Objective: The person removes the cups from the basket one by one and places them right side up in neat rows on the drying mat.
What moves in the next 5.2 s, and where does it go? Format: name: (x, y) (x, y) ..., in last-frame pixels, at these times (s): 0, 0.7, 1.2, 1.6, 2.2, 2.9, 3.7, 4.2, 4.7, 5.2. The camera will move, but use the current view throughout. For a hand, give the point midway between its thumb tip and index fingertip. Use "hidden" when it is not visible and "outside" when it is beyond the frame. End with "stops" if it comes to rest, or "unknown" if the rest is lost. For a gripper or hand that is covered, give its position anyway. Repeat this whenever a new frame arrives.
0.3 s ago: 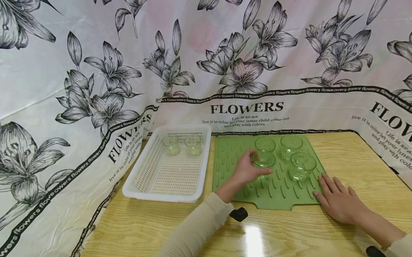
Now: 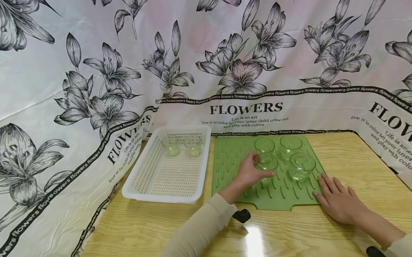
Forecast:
left hand: (270, 164) (272, 164) (272, 166) (273, 166) (272, 164) (263, 163) (249, 158) (230, 152) (209, 143) (195, 138)

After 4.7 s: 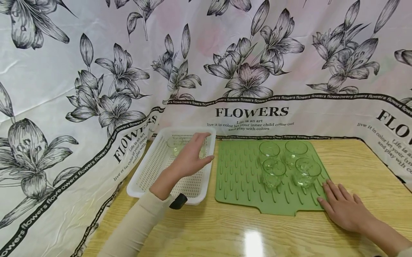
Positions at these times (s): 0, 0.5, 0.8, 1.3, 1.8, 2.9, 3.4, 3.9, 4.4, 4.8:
clear green glass cup: (202, 149) (202, 149) (202, 149) (202, 149) (202, 149) (198, 147) (196, 140) (195, 137) (197, 137) (200, 137)
left hand: (215, 144) (201, 140) (198, 138) (198, 141) (198, 144) (202, 146) (200, 139) (199, 136) (201, 136) (203, 137)

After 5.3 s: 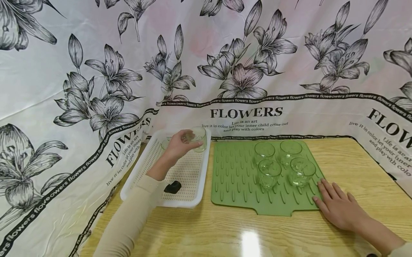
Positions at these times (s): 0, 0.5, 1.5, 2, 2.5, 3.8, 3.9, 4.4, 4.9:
clear green glass cup: (198, 138) (201, 138) (218, 140) (229, 141) (237, 143) (238, 154) stops
left hand: (201, 137) (204, 137) (222, 138) (232, 139) (241, 140) (241, 150) (241, 150) (242, 146) (243, 147)

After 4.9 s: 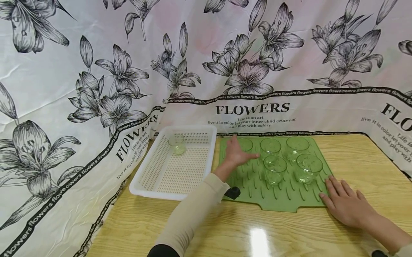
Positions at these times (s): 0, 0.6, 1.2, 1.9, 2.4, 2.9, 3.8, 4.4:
left hand: (248, 143) (245, 147) (241, 147) (212, 137) (190, 133) (180, 131) (177, 137) (178, 139)

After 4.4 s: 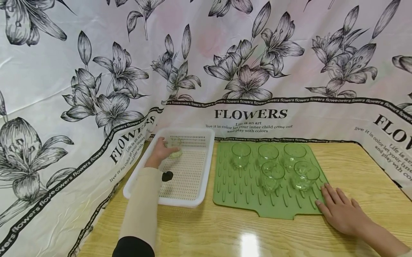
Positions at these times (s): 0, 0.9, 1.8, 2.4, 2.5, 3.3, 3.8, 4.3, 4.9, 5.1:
clear green glass cup: (174, 147) (175, 147) (180, 134) (184, 133) (185, 133) (193, 133) (199, 134) (210, 135) (223, 141) (229, 145)
left hand: (175, 142) (179, 142) (183, 132) (187, 130) (187, 130) (196, 130) (203, 131) (212, 133) (225, 141) (229, 144)

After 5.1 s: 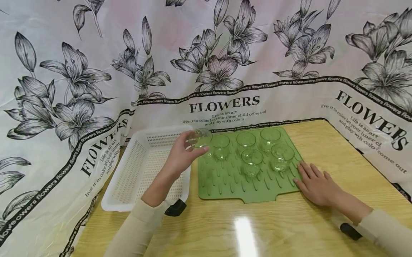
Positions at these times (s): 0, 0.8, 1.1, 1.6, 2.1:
clear green glass cup: (202, 141) (217, 156) (220, 159) (221, 165) (222, 167)
left hand: (205, 139) (221, 152) (224, 156) (224, 160) (225, 162)

